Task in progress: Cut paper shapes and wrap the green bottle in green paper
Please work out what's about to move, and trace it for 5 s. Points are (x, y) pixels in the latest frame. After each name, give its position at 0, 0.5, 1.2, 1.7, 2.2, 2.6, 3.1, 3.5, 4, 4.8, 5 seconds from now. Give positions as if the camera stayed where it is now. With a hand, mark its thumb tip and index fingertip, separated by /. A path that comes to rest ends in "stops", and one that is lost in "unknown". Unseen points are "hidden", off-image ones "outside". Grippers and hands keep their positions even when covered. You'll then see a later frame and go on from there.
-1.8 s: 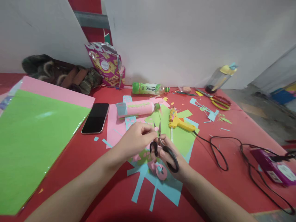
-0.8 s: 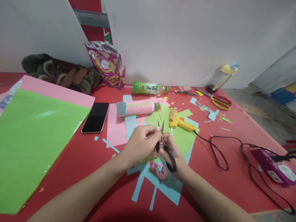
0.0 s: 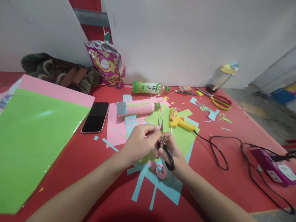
black-handled scissors: (163, 142) (162, 141) (171, 137) (170, 138) (171, 137) (172, 137) (170, 136) (159, 142) (159, 143) stops
small paper cutout: (159, 128) (158, 129) (160, 143) (159, 145) (159, 144) (160, 141) (158, 134) (151, 123) (153, 128) stops
left hand: (158, 133)/(154, 143) (157, 133)/(155, 142) (156, 146)/(151, 155) (154, 149)/(151, 158) (153, 137)/(150, 145) (161, 142)/(155, 149) (156, 133)/(149, 141) (151, 123)/(146, 131) (152, 130)/(147, 137) (150, 130)/(144, 137) (150, 131)/(144, 138)
right hand: (159, 148)/(161, 142) (159, 149)/(161, 141) (162, 143)/(170, 133) (160, 144)/(168, 134) (160, 144)/(169, 134) (162, 142)/(170, 135) (160, 144)/(167, 134) (159, 150)/(158, 142) (159, 153)/(157, 143) (159, 154)/(157, 145) (159, 154)/(158, 146)

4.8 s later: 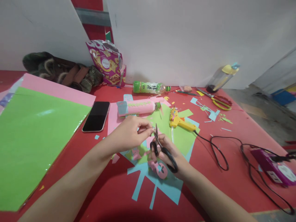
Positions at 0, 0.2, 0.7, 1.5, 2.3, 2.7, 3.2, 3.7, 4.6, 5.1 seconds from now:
left hand: (151, 129)/(144, 137) (151, 130)/(144, 138) (151, 130)/(145, 138) (148, 133)/(144, 140) (150, 134)/(144, 142) (148, 134)/(143, 142) (149, 134)/(144, 142) (149, 134)/(140, 142) (156, 131)/(152, 140) (156, 132)/(152, 141)

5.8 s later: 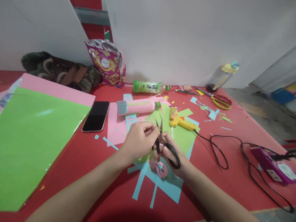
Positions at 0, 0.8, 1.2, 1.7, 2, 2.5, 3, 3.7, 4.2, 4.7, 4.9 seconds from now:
black-handled scissors: (162, 141) (163, 141) (164, 141) (163, 141) (163, 141) (163, 139) (170, 134) (170, 135) (170, 135) (168, 136) (168, 136)
small paper cutout: (159, 129) (160, 130) (161, 131) (161, 131) (161, 131) (159, 130) (160, 138) (159, 141) (154, 136) hidden hidden
left hand: (157, 130)/(153, 139) (159, 130)/(157, 140) (159, 130)/(157, 140) (160, 131)/(158, 140) (159, 131)/(157, 141) (158, 130)/(157, 138) (160, 136)/(153, 144) (159, 139)/(154, 148) (152, 135)/(148, 142) (134, 128)/(131, 130) (129, 127)/(128, 130)
right hand: (163, 147)/(161, 142) (162, 147)/(162, 140) (163, 148)/(162, 140) (162, 148)/(161, 140) (162, 148)/(162, 140) (161, 145)/(162, 138) (162, 138)/(167, 132) (160, 142)/(169, 131) (160, 142)/(168, 132) (157, 143)/(167, 133) (157, 143)/(166, 133)

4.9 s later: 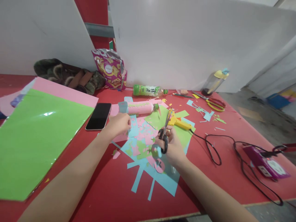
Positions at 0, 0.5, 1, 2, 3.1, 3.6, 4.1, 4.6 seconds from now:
black-handled scissors: (164, 133) (164, 133) (164, 133) (167, 131) (171, 130) stops
left hand: (130, 126)/(128, 129) (130, 126)/(129, 129) (130, 125)/(131, 125) (149, 141)/(146, 139) (147, 126)/(144, 129) (149, 130)/(149, 132) (151, 131)/(146, 131) (153, 132)/(157, 133)
right hand: (155, 138)/(163, 130) (154, 139)/(163, 131) (154, 139)/(163, 131) (158, 135)/(167, 129) (161, 133)/(171, 127) stops

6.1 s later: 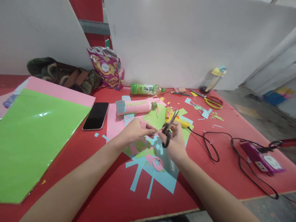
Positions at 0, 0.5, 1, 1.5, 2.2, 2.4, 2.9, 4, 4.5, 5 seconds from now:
black-handled scissors: (168, 128) (168, 129) (157, 133) (157, 133) (157, 133) (157, 133) (164, 129) (170, 127) (165, 128) (154, 137)
small green paper scrap: (157, 131) (157, 131) (149, 114) (153, 119) (152, 118) (152, 118) (153, 124) (160, 131) (155, 127) (143, 126)
left hand: (156, 132)/(157, 134) (156, 132)/(156, 134) (147, 113)/(146, 115) (151, 119)/(150, 119) (152, 118)/(149, 115) (151, 118)/(149, 115) (154, 124)/(151, 114) (162, 133)/(161, 136) (155, 127)/(150, 135) (143, 128)/(134, 133)
right hand: (159, 131)/(168, 125) (159, 131)/(168, 125) (151, 136)/(155, 131) (151, 137)/(155, 131) (150, 138)/(156, 132) (150, 139)/(156, 132) (161, 131)/(162, 127) (162, 130)/(171, 125) (158, 131)/(166, 126) (152, 145)/(155, 136)

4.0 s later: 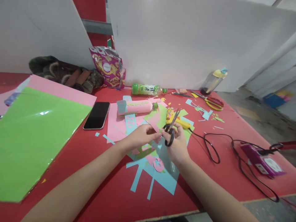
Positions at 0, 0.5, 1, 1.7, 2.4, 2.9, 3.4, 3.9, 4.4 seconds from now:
black-handled scissors: (171, 128) (166, 128) (155, 137) (153, 145) (155, 138) (158, 134) (159, 129) (158, 129) (164, 130)
small green paper scrap: (161, 132) (156, 128) (144, 127) (142, 136) (141, 137) (145, 131) (147, 122) (149, 119) (154, 138)
left hand: (163, 134)/(162, 137) (156, 128)/(151, 135) (144, 129)/(136, 133) (140, 139)/(131, 139) (140, 138)/(131, 139) (146, 133)/(138, 138) (146, 122)/(142, 127) (150, 120)/(143, 125) (150, 138)/(144, 144)
right hand: (163, 131)/(172, 126) (159, 132)/(167, 127) (153, 146)/(156, 137) (153, 156)/(154, 143) (155, 148)/(157, 136) (158, 140)/(158, 130) (158, 133)/(163, 131) (157, 136)/(160, 133) (156, 139)/(166, 131)

